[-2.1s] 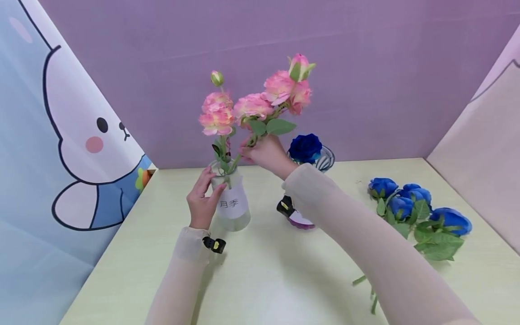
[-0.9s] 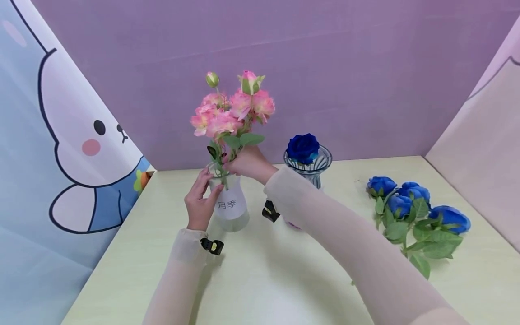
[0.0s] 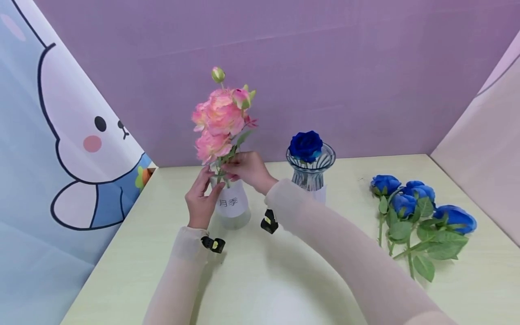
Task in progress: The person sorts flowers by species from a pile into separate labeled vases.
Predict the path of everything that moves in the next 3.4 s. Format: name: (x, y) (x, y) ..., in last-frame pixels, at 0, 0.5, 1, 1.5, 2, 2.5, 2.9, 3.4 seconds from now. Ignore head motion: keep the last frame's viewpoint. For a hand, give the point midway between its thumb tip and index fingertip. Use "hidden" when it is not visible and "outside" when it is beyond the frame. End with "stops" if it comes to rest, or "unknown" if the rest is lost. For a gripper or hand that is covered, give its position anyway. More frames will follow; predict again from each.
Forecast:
pink flower sprig: (224, 127) (219, 132) (224, 142) stops
left hand: (218, 179) (217, 179) (215, 180) (246, 195) (275, 186) (287, 175) (295, 170) (300, 173)
right hand: (221, 166) (222, 170) (232, 181) (270, 230) (328, 240) unknown

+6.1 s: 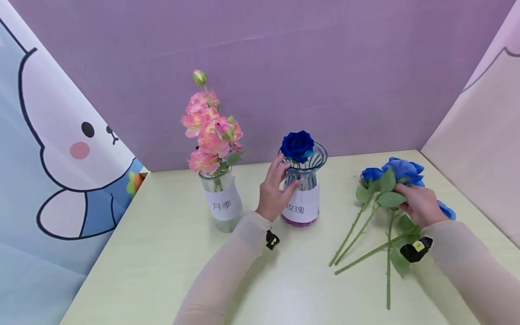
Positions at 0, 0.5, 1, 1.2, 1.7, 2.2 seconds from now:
blue rose: hidden hidden (444, 158) (446, 153) (454, 148) (464, 150)

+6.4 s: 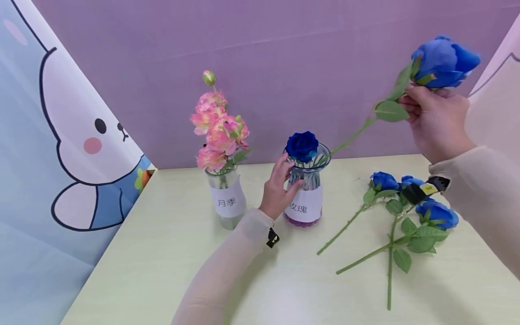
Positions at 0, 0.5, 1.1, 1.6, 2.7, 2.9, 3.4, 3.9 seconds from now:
blue rose: (438, 68) (408, 72) (381, 80) (354, 92) (330, 126) (328, 129) (325, 132) (322, 137)
right hand: (407, 84) (383, 88) (358, 99) (336, 113) (322, 146) (320, 150) (321, 154) (316, 152)

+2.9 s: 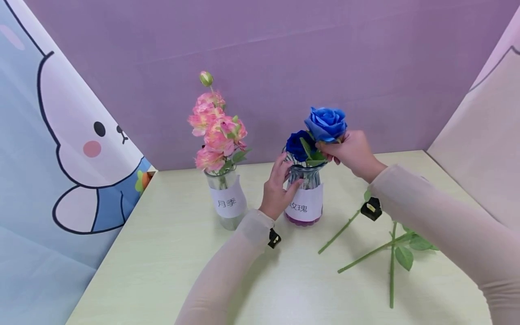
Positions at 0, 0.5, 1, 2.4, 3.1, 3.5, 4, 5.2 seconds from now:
blue rose: (326, 127) (323, 131) (320, 136) (329, 140) stops
right hand: (319, 149) (319, 152) (314, 150) (389, 178) unknown

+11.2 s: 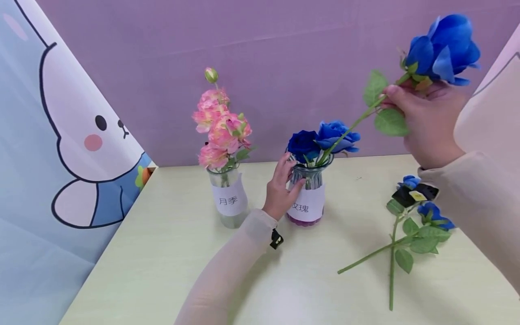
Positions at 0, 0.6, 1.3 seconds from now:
blue rose: (438, 54) (435, 36) (407, 21)
right hand: (397, 75) (392, 62) (370, 50)

